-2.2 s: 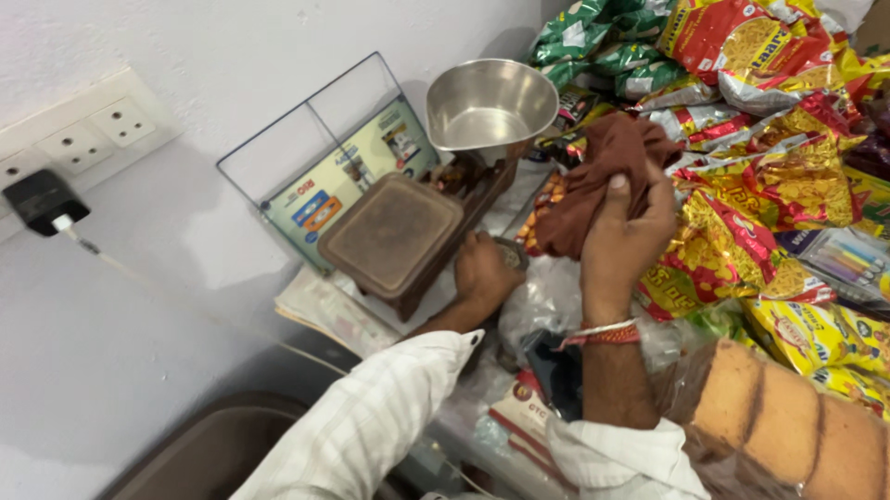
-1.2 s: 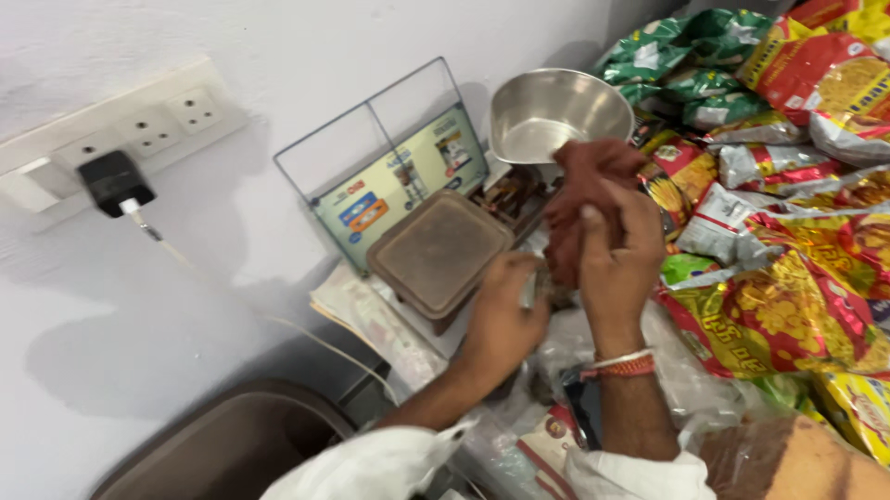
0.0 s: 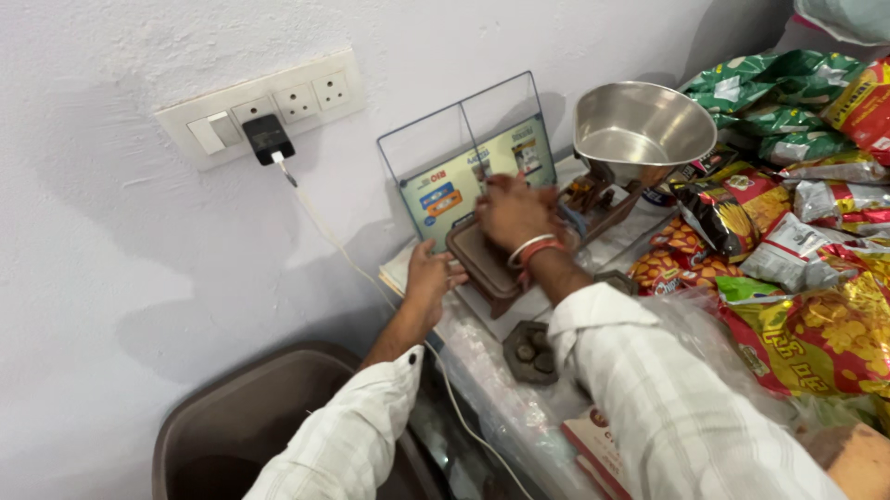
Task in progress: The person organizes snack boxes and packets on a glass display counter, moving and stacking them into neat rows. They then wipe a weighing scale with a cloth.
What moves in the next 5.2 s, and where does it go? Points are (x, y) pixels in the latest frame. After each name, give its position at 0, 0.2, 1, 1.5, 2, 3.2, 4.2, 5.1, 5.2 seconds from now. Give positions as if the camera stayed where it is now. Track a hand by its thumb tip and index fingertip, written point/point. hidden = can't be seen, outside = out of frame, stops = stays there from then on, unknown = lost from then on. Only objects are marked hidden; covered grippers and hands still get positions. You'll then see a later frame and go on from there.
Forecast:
reddish-brown cloth: (535, 222) (494, 252) (473, 260) (578, 219) (545, 274) (486, 282) (529, 294) (566, 238) (568, 232)
left hand: (443, 258)/(432, 240) (437, 255)/(427, 238) (434, 235)/(424, 224) (452, 255)/(439, 230) (459, 262)/(450, 229) (448, 242)/(435, 231) (513, 290)/(516, 238) (508, 290)/(513, 252) (507, 290)/(512, 251)
right hand: (481, 207)/(484, 194) (442, 256)/(439, 241) (434, 233)/(428, 217) (549, 204)/(560, 195) (538, 237)/(546, 225) (458, 249)/(462, 230) (537, 259)/(550, 252) (580, 212)/(582, 206) (587, 206)/(594, 202)

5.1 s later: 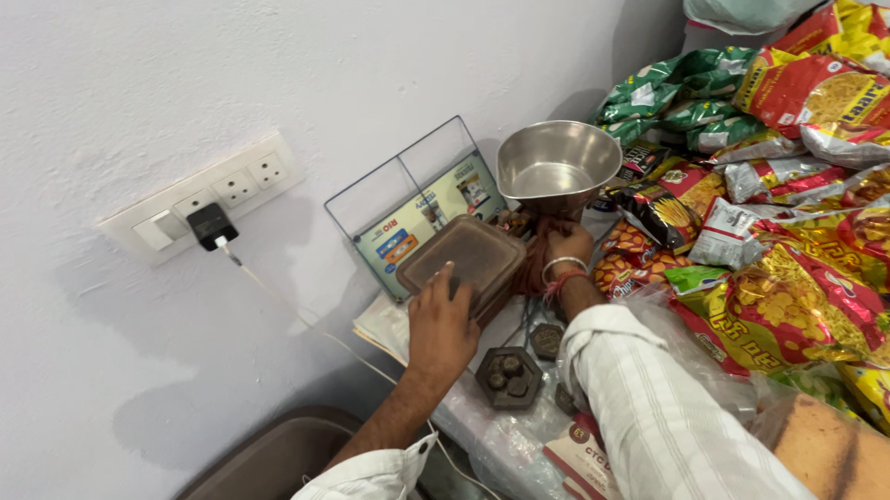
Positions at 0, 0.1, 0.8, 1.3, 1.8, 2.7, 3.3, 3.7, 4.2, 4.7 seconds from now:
reddish-brown cloth: (542, 257) (545, 250) (538, 268) (519, 300) (489, 221) (398, 245) (396, 265) (466, 212) (463, 236) (392, 266)
left hand: (470, 324)/(470, 285) (469, 324)/(469, 285) (468, 324)/(466, 294) (473, 327)/(466, 299) (460, 300)/(435, 262) (410, 243)/(421, 237) (410, 268)/(416, 270) (472, 198)/(476, 191) (489, 230)/(496, 227) (396, 261)/(404, 259)
right hand: (552, 230)/(554, 223) (560, 222)/(567, 218) (556, 237)/(551, 233) (542, 283)/(543, 282) (531, 205)/(538, 202) (425, 285)/(436, 256) (437, 285)/(453, 254) (436, 286)/(450, 256) (433, 307)/(447, 274) (451, 301)/(465, 270)

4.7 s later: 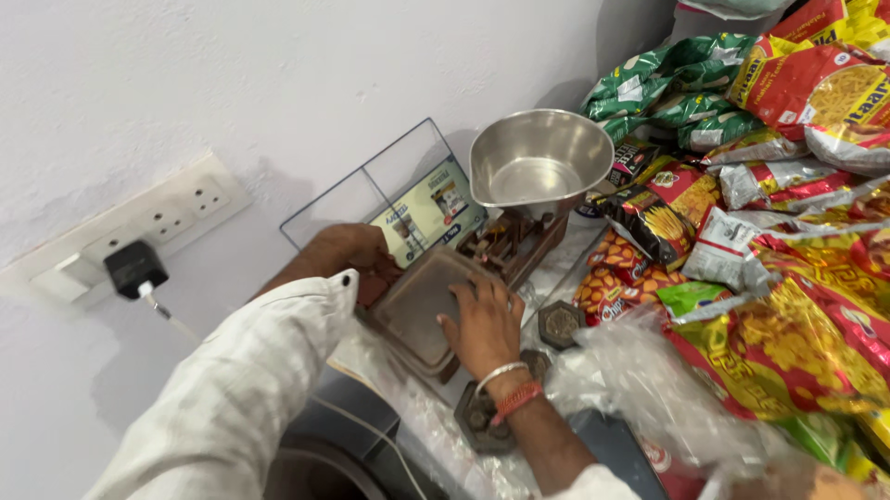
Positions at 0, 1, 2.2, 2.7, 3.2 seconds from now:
reddish-brown cloth: (373, 281) (470, 252) (429, 230) (434, 232) (296, 200)
small round metal weight: (500, 391) (500, 391) (499, 366) (505, 362) (483, 312)
left hand: (376, 275)/(385, 271) (433, 229)/(445, 226) (417, 216)/(412, 192) (425, 221)/(421, 195) (288, 200)/(261, 178)
right hand: (441, 322)/(453, 287) (452, 282)/(466, 238) (497, 366)/(502, 346) (498, 378)/(496, 350) (474, 326)/(476, 299)

